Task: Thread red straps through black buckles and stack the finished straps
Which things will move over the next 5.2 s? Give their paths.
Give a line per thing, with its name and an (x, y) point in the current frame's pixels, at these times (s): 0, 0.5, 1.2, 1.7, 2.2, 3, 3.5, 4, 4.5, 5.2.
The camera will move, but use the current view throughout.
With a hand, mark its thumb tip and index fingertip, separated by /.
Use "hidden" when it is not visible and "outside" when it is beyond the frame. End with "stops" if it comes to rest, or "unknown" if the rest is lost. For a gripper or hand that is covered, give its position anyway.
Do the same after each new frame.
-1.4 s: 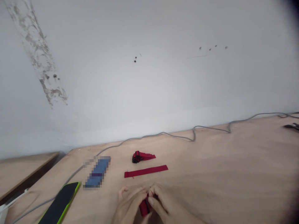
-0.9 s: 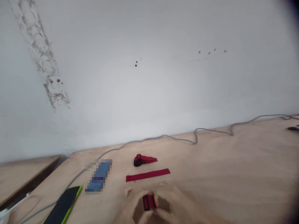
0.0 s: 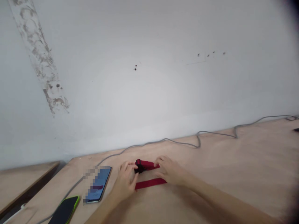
red webbing strap: (149, 184) (148, 185) (140, 197) (144, 199) (146, 204) (148, 210) (148, 214) (148, 210) (155, 214) (174, 215)
black plastic buckle: hidden hidden (164, 194) (167, 195) (160, 205) (159, 214) (161, 216) (159, 210) (168, 215) (195, 206)
left hand: (137, 174)/(140, 171) (161, 184)/(160, 181) (150, 190)/(149, 196) (150, 191)/(151, 199) (159, 212)/(160, 199) (158, 222)/(159, 203) (158, 223)/(158, 201) (159, 217)/(158, 201) outside/(152, 210) outside

